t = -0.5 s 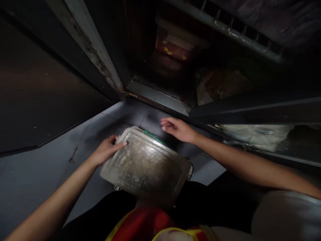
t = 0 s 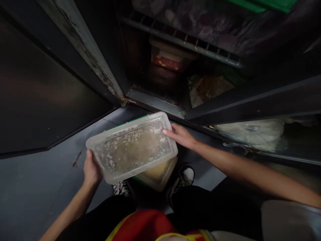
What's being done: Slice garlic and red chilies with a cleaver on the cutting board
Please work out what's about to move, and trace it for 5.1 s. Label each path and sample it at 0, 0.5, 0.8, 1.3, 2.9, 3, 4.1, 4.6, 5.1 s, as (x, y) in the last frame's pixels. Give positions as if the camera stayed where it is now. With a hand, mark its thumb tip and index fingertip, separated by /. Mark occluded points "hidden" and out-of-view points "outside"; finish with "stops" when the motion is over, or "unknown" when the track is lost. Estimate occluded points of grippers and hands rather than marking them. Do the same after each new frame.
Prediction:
speckled translucent lidded container: (133, 147) (154, 106) (158, 85) (166, 75) hidden hidden hidden hidden hidden
green-latched container of yellow food: (158, 173) (158, 173) (158, 173) (158, 173) (173, 110) hidden hidden hidden hidden
right-hinged steel fridge door: (286, 174) (286, 174) (286, 174) (286, 174) (286, 174) (286, 174) (286, 174) (286, 174) outside

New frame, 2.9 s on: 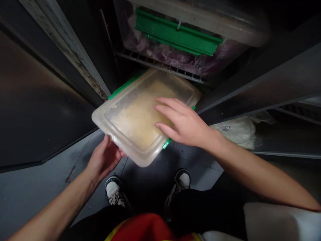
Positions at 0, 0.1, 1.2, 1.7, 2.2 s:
green-latched container of yellow food: (145, 114) (147, 101) hidden hidden hidden
right-hinged steel fridge door: (296, 174) (296, 174) (296, 174) (296, 174) outside
left hand: (110, 132)/(124, 132) (112, 112)/(129, 116) unknown
right hand: (156, 123)/(148, 108) (159, 131)/(151, 112) (115, 97)/(109, 96) unknown

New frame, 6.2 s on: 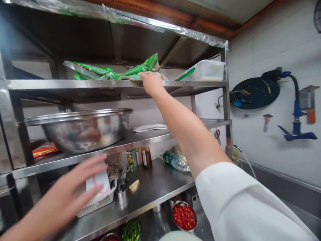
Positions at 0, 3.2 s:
left hand: (102, 182)/(113, 168) outside

